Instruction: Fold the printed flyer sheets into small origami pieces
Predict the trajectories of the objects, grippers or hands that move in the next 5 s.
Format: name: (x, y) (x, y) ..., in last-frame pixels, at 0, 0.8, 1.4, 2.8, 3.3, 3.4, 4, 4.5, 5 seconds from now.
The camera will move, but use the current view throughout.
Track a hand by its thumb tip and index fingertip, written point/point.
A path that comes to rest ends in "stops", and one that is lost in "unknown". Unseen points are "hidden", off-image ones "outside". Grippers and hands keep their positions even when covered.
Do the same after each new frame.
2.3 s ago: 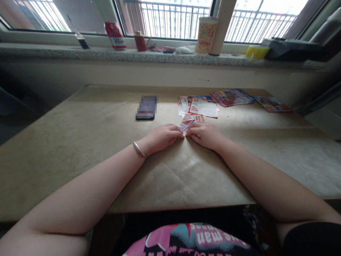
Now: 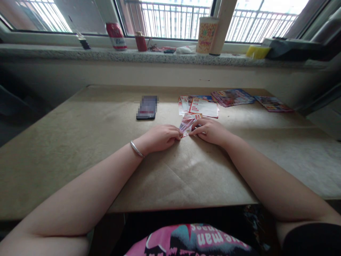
left hand: (174, 139)/(180, 142) (175, 139)/(181, 142) (173, 139)/(179, 142) (181, 133)/(179, 135) (180, 133)/(179, 134) (179, 132)/(178, 133) (175, 129)/(174, 131) (181, 131)/(178, 133) (183, 132)/(179, 135)
right hand: (195, 132)/(189, 136) (206, 127)/(199, 130) (211, 126)/(204, 129) (188, 133)/(187, 133) (189, 132)/(188, 133) (191, 130)/(190, 132) (203, 124)/(203, 125) (196, 128)/(194, 130) (192, 129)/(190, 131)

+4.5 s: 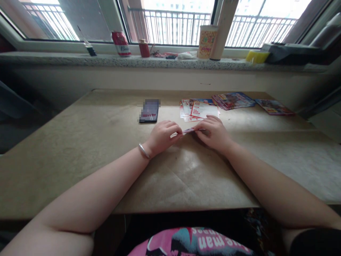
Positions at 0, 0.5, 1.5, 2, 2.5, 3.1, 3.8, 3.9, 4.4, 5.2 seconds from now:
printed square flyer sheet: (189, 130) (188, 130) (188, 130) (186, 135) (186, 136) (186, 138) (191, 143) (192, 143) (189, 137) (187, 138)
left hand: (183, 134)/(180, 136) (185, 135)/(180, 138) (182, 142)/(184, 140) (180, 138)/(183, 124) (182, 142)/(182, 124) (180, 142)/(180, 120) (181, 140)/(179, 138) (181, 144)/(179, 140) (181, 139)/(179, 139) (181, 142)/(185, 138)
right hand: (198, 132)/(195, 133) (194, 133)/(192, 135) (195, 135)/(195, 133) (196, 134)/(192, 128) (200, 131)/(198, 131) (196, 144)/(193, 135) (197, 136)/(195, 128) (198, 133)/(196, 132) (194, 143)/(190, 129) (195, 146)/(192, 131)

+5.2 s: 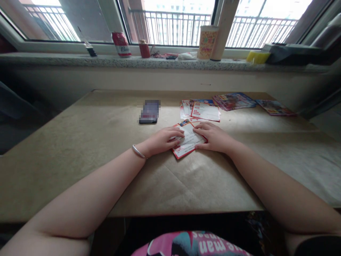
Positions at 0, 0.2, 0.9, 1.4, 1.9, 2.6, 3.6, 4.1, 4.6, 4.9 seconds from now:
printed square flyer sheet: (188, 139) (187, 139) (185, 138) (185, 139) (186, 135) (184, 134) (184, 130) (184, 130) (185, 125) (185, 126)
left hand: (181, 143)/(186, 139) (180, 144)/(184, 137) (180, 142)/(182, 132) (179, 139)/(181, 135) (179, 141)/(180, 131) (164, 134)/(169, 132) (166, 132)/(169, 132) (164, 132)/(165, 133) (167, 129)/(165, 132) (169, 128)/(167, 125)
right hand: (195, 147)/(192, 131) (194, 145)/(191, 129) (191, 147)/(189, 138) (193, 151)/(191, 131) (198, 136)/(192, 135) (203, 138)/(199, 139) (203, 138)/(192, 132) (201, 134)/(196, 135) (202, 130)/(202, 134) (200, 129)/(201, 131)

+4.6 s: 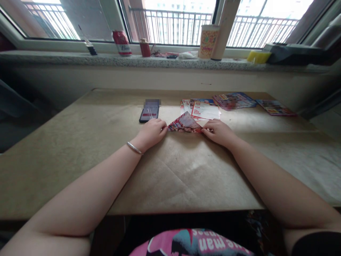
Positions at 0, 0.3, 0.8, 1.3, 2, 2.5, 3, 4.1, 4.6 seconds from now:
left hand: (167, 128)/(165, 131) (169, 127)/(168, 124) (170, 129)/(169, 127) (172, 130)/(176, 125) (178, 142)/(184, 137) (181, 140)/(187, 140) (176, 132)/(176, 133) (173, 130)/(172, 132) (172, 129)/(174, 128)
right hand: (202, 130)/(202, 134) (200, 129)/(201, 130) (198, 131)/(199, 129) (200, 134)/(196, 135) (195, 141)/(191, 137) (197, 138)/(194, 138) (195, 136)/(193, 135) (192, 137)/(187, 136) (191, 137)/(186, 136)

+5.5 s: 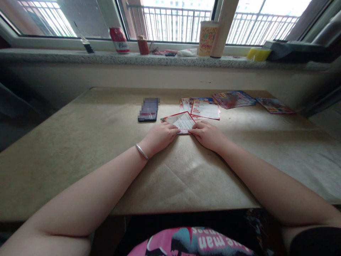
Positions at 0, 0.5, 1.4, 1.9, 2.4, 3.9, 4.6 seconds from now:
left hand: (178, 134)/(181, 132) (179, 134)/(181, 131) (180, 137)/(183, 130) (182, 140)/(188, 131) (182, 140)/(188, 131) (183, 141)/(187, 130) (182, 142)/(189, 133)

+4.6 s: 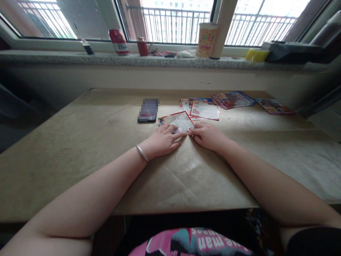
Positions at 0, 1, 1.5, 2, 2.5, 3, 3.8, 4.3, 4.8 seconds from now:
printed square flyer sheet: (180, 123) (178, 123) (178, 125) (179, 124) (182, 126) (182, 127) (187, 126) stops
left hand: (181, 143)/(188, 134) (169, 144)/(175, 134) (163, 137)/(160, 141) (179, 136)/(179, 135) (181, 134)/(179, 137) (186, 136)/(181, 138) (180, 135)/(177, 136) (185, 136)/(180, 138) (185, 140)/(180, 135)
right hand: (195, 136)/(189, 136) (195, 136)/(189, 137) (197, 137)/(190, 137) (192, 135)/(191, 136) (191, 135)/(190, 137) (189, 137)/(189, 139) (201, 132)/(200, 134) (190, 136)/(189, 138) (193, 136)/(193, 137)

